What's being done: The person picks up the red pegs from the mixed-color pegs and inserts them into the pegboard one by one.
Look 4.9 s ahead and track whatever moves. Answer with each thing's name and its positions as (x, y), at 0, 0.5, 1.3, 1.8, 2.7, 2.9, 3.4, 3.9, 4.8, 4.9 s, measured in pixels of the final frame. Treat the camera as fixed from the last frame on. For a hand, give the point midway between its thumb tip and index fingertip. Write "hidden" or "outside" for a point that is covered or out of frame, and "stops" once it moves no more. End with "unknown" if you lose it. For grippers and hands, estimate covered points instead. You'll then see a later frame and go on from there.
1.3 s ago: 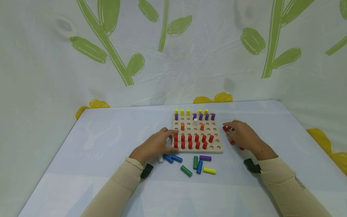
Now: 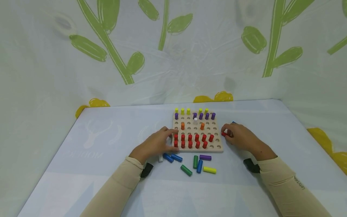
red wooden peg: (224, 134) (225, 132) (220, 140) (215, 143) (215, 144) (214, 144) stops
right hand: (223, 136) (222, 134) (217, 141) (216, 144) (215, 146) (215, 146) (214, 147) (214, 146) (220, 141) (222, 141)

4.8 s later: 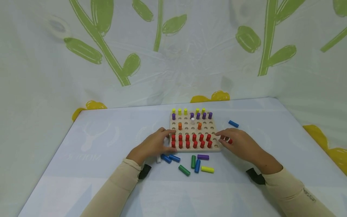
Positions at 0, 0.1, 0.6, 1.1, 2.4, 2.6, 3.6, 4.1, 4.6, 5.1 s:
red wooden peg: (230, 141) (230, 141) (230, 141) (230, 141) (231, 138) (231, 138) (221, 138) (218, 137) stops
right hand: (217, 140) (219, 140) (227, 139) (230, 139) (228, 140) (228, 141) (219, 139) (218, 139) (217, 140) (215, 140)

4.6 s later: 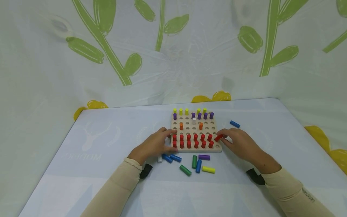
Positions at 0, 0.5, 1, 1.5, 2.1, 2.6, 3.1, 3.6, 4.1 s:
right hand: (218, 140) (216, 140) (219, 140) (233, 141) (239, 144) (238, 145) (236, 148) (234, 148) (232, 147)

